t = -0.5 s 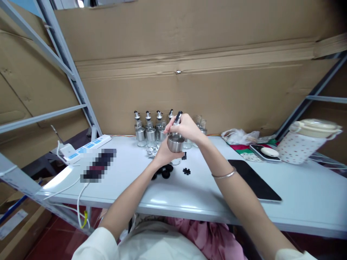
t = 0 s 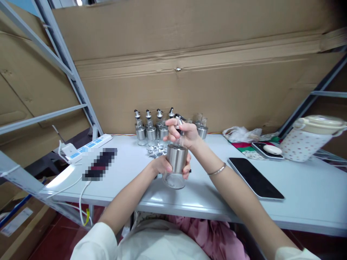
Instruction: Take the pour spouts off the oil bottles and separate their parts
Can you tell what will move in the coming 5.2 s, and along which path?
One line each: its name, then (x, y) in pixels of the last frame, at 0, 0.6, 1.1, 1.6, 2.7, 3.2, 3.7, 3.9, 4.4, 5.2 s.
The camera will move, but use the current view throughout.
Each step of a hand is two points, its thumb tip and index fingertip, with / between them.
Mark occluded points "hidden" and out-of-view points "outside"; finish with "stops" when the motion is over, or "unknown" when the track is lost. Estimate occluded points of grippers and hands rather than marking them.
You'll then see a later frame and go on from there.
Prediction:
glass oil bottle with steel sleeve: (176, 160) (170, 151) (172, 150) (166, 158) (173, 151) (181, 153) (188, 138) (188, 137) (187, 137) (186, 135)
silver pour spout: (179, 124) (176, 118) (179, 120) (178, 121) (181, 117) (193, 124) (200, 116) (199, 118) (193, 122) (214, 116)
round black spout collar: (178, 132) (177, 123) (179, 124) (178, 126) hidden hidden hidden hidden hidden (210, 123)
black spout lever: (181, 118) hidden hidden hidden (182, 114) (194, 121) (201, 114) (200, 116) hidden hidden
small black spout cap: hidden (171, 110) (172, 110) (172, 111) hidden hidden hidden hidden hidden (215, 113)
left hand: (170, 170)/(186, 161) (171, 156)/(183, 152) (178, 158)/(184, 152) (160, 158)/(178, 158) (177, 158)/(186, 150) (191, 156)/(189, 147) (153, 133)/(151, 129) (150, 134)/(149, 129) (143, 134)/(136, 131) (144, 140)/(135, 132)
right hand: (172, 122)/(165, 125) (175, 103)/(165, 119) (174, 104)/(177, 120) (175, 101)/(175, 121) (172, 118)/(177, 122) (183, 134)/(187, 134) (194, 121)/(195, 121) (195, 121)/(194, 120) (190, 124)/(189, 122) (207, 117)/(207, 113)

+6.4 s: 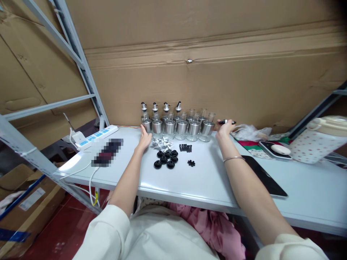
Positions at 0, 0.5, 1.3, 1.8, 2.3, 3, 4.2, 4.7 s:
silver pour spout: (226, 122) (185, 132) (175, 140) (178, 143) (174, 139) stops
round black spout collar: hidden (183, 135) (173, 143) stops
black spout lever: hidden hidden (179, 136) (181, 138) (190, 142) (199, 146) (193, 148) (192, 148)
left hand: (151, 135)/(141, 125) (173, 137)/(173, 123) (179, 142)/(175, 141) (181, 146)/(177, 146) (179, 140)/(173, 141) stops
right hand: (228, 115)/(224, 118) (184, 128)/(185, 133) (179, 141)/(180, 134) (179, 143)/(178, 136) (190, 130)/(190, 136) (202, 143)/(199, 145) (193, 146)/(197, 152) (190, 144)/(194, 146)

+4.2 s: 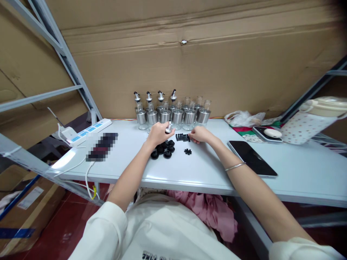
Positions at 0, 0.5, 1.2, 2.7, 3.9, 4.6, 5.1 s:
left hand: (173, 130)/(168, 131) (173, 130)/(168, 131) (173, 130)/(168, 131) (174, 131)/(169, 131) (173, 133)/(172, 132) (178, 136)/(171, 136) (175, 135)/(173, 133)
right hand: (189, 136)/(193, 141) (186, 133)/(190, 135) (183, 136)/(182, 137) (176, 136)/(175, 137) (177, 127)/(174, 128) (178, 127)/(175, 130) (177, 125)/(182, 132)

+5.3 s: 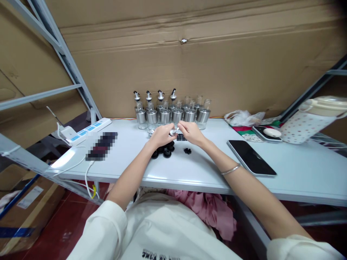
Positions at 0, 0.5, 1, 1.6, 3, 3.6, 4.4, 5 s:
left hand: (175, 134)/(174, 132) (171, 129)/(173, 125) (176, 130)/(176, 124) (182, 130)/(176, 135) (174, 125)/(173, 130) stops
right hand: (178, 125)/(183, 131) (178, 125)/(183, 131) (178, 122)/(187, 131) (179, 120)/(187, 131) (186, 149)/(189, 145) (185, 147)/(190, 147) (182, 150)/(190, 150) (185, 150)/(191, 149)

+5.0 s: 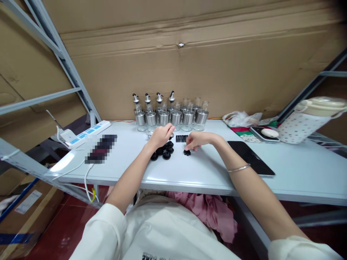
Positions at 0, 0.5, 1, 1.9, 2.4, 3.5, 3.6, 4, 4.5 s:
silver pour spout: (171, 134) (170, 134) (171, 133) (177, 129) (176, 126) (159, 121) (160, 124) (159, 130) (160, 132)
round black spout collar: (171, 138) (170, 137) (170, 137) (179, 130) (180, 126) (177, 124) (177, 125) (176, 126) (175, 135)
left hand: (173, 128)/(172, 132) (173, 128)/(172, 132) (172, 126)/(172, 130) (175, 128)/(174, 130) (175, 127)/(173, 128) (155, 119)/(155, 124) (158, 124)/(157, 127) (157, 130)/(159, 128) (160, 126)/(160, 130)
right hand: (184, 152)/(190, 150) (186, 152)/(191, 147) (179, 139)/(184, 141) (177, 122)/(180, 131) (180, 118)/(183, 129) (180, 127)/(177, 124) (179, 128)/(176, 124) (179, 129)/(176, 125) (178, 137)/(174, 135)

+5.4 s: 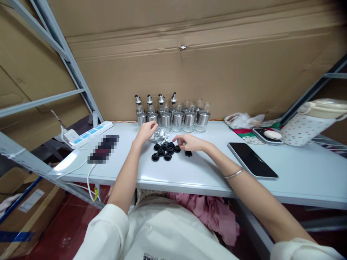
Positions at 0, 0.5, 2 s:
left hand: (157, 126)/(157, 129) (156, 127)/(157, 129) (176, 134)/(172, 135)
right hand: (183, 147)/(173, 144) (182, 149)/(173, 145) (175, 136)/(178, 136)

